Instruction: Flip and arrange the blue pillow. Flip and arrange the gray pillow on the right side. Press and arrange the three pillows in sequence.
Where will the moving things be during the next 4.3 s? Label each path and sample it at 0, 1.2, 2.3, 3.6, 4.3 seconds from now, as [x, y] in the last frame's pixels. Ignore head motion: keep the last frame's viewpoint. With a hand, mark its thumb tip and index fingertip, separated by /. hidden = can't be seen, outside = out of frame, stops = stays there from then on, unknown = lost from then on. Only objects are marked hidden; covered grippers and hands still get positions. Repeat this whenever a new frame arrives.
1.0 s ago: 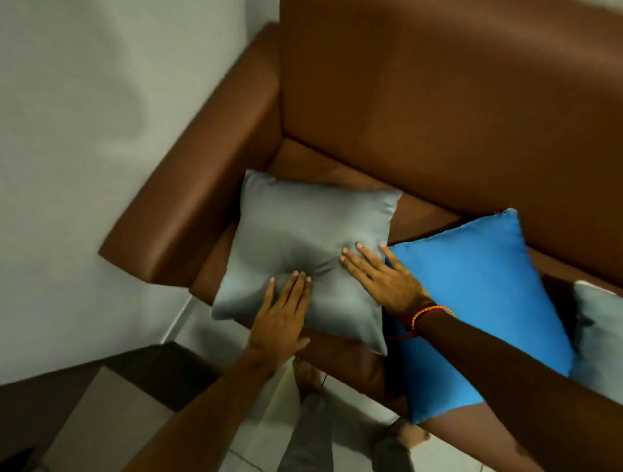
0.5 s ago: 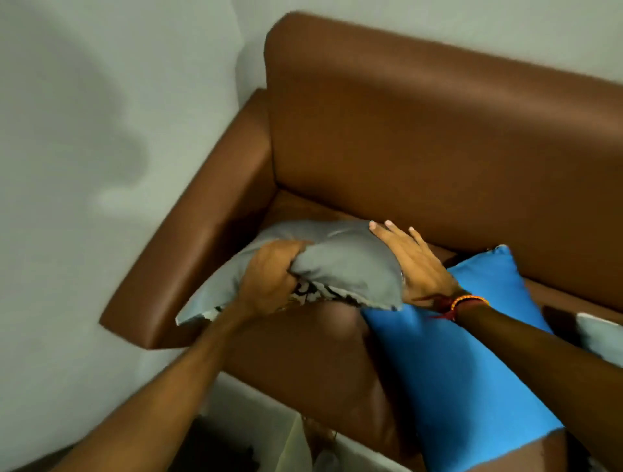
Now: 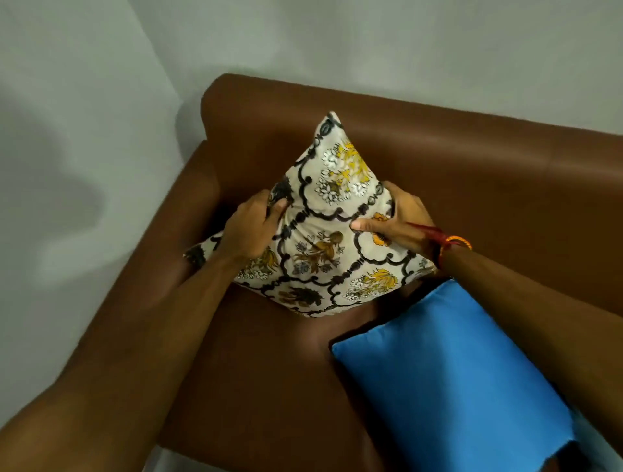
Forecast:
gray pillow with cream floral side: [319, 238] [288, 235] stops
blue pillow with navy patterned side: [453, 384] [486, 386] [519, 268] stops
gray pillow with cream floral side: [602, 446] [602, 446] outside outside outside
left hand: [283, 202]/[277, 207] [451, 408]/[441, 372] [572, 416]/outside outside outside
right hand: [350, 227]/[367, 199] [551, 452]/[509, 385] outside outside outside

